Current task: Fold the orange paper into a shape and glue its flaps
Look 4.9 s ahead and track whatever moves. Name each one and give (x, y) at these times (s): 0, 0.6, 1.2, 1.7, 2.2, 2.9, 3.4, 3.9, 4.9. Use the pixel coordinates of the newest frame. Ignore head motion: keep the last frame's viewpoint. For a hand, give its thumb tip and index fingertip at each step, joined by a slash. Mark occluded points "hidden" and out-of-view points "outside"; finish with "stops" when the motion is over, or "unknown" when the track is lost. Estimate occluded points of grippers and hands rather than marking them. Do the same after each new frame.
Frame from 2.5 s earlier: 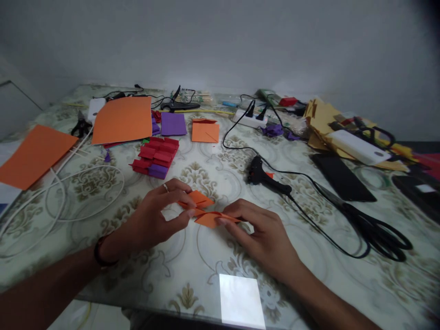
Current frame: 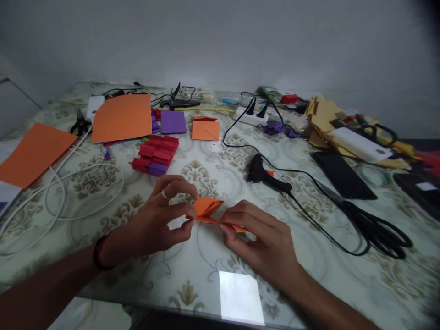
folded orange paper: (208, 214) (207, 215) (211, 217) (210, 225) (207, 237) (201, 224) (202, 208) (205, 205) (207, 222)
left hand: (188, 212)/(192, 221) (184, 208)/(186, 218) (194, 213)/(188, 220) (196, 219)/(177, 231) (200, 235)/(202, 243) (189, 220)/(189, 227) (188, 200)/(191, 181) (193, 213)/(200, 192) (188, 212)/(196, 214)
right hand: (222, 222)/(218, 228) (226, 217)/(224, 223) (224, 213)/(227, 220) (216, 220)/(219, 226) (210, 239)/(210, 242) (229, 225)/(231, 233) (232, 210)/(236, 214) (221, 220)/(218, 184) (215, 234)/(217, 200)

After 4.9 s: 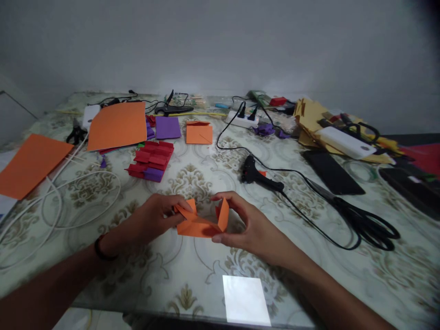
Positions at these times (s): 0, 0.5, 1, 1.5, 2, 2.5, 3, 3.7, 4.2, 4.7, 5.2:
folded orange paper: (202, 225) (202, 215) (199, 251) (194, 228) (192, 228) (192, 233) (192, 234) (192, 245) (192, 245) (191, 246) (193, 242)
left hand: (184, 216)/(192, 217) (174, 186)/(195, 186) (196, 235)/(200, 215) (197, 245)/(199, 207) (195, 251)/(202, 200) (188, 239)/(198, 199) (186, 234)/(202, 200) (183, 243)/(189, 232) (176, 229)/(183, 226) (177, 226)/(183, 232) (183, 228)/(184, 235)
right hand: (210, 236)/(211, 202) (216, 225)/(221, 214) (224, 227)/(220, 243) (225, 212)/(205, 209) (210, 225)/(202, 225) (206, 232)/(203, 233) (206, 224)/(204, 230) (201, 237)/(200, 244) (202, 236)/(203, 244) (203, 236)/(204, 246) (201, 237)/(203, 243)

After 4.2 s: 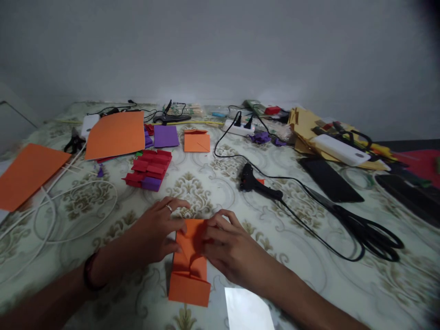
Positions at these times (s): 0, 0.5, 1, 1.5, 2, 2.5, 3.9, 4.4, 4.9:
folded orange paper: (190, 258) (190, 260) (192, 256) (187, 250) (184, 246) (195, 251) (192, 250) (195, 244) (197, 243)
left hand: (174, 241)/(181, 238) (175, 238)/(181, 244) (181, 240)/(182, 247) (187, 230)/(181, 237) (174, 216)/(176, 206) (184, 224)/(183, 222) unknown
right hand: (201, 249)/(202, 258) (202, 248)/(203, 260) (200, 250)/(202, 256) (200, 243)/(204, 243) (205, 227)/(210, 241) (212, 223)/(222, 221) (202, 238)/(205, 229) (199, 239)/(204, 229) (198, 243)/(200, 239)

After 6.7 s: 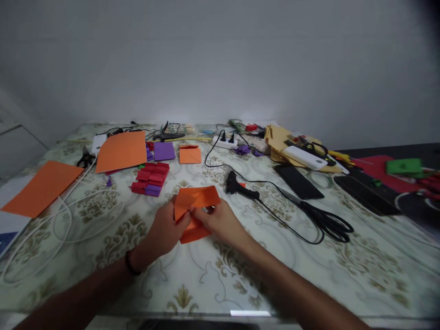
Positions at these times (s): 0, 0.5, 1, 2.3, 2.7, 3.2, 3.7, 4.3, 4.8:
folded orange paper: (195, 212) (192, 215) (193, 218) (190, 224) (190, 218) (194, 237) (195, 240) (193, 242) (193, 246)
left hand: (190, 213)/(189, 208) (191, 220)/(185, 223) unknown
right hand: (190, 209)/(193, 209) (194, 207)/(193, 215) (195, 210)/(196, 219) (198, 207)/(190, 204) (200, 207)/(191, 200) (213, 227)/(189, 212) (210, 226)/(196, 223) (199, 224)/(192, 229) (193, 234)/(190, 239)

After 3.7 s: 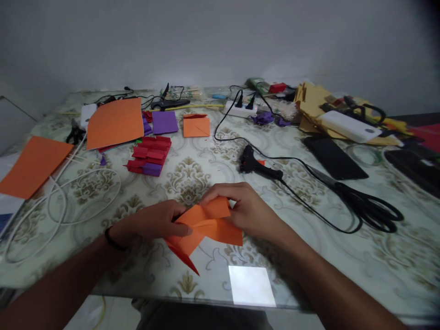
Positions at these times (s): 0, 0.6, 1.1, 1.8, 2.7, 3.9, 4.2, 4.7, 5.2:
folded orange paper: (199, 228) (197, 229) (197, 234) (198, 233) (198, 233) (187, 223) (189, 204) (197, 206) (193, 204)
left hand: (193, 235)/(183, 237) (189, 224)/(172, 223) (186, 227)/(172, 225) (189, 229)/(174, 224) (191, 233)/(177, 230) (194, 203)/(188, 212) (182, 184)/(182, 189) (191, 197)/(186, 189) (191, 199)/(189, 185)
right hand: (219, 213)/(201, 210) (204, 210)/(196, 215) (197, 221)/(194, 226) (199, 212)/(195, 216) (212, 213)/(196, 215) (200, 203)/(192, 193) (201, 199)/(197, 180) (204, 194)/(203, 177) (204, 192)/(198, 179)

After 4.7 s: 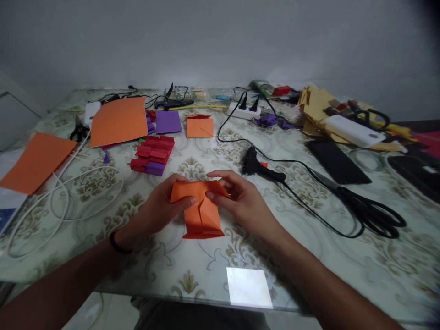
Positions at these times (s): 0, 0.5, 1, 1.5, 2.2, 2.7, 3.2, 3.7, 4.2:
left hand: (194, 197)/(189, 189) (195, 199)/(192, 185) (185, 193)/(192, 182) (185, 200)/(199, 188) (194, 197)/(195, 183) (192, 190)/(187, 200) (188, 187)/(181, 200) (192, 195)/(188, 195) (192, 194)/(182, 203)
right hand: (207, 194)/(206, 177) (207, 192)/(201, 179) (213, 195)/(207, 184) (213, 187)/(208, 186) (207, 187)/(205, 188) (207, 186)/(206, 193) (211, 182)/(215, 198) (204, 189)/(211, 200) (205, 191)/(209, 201)

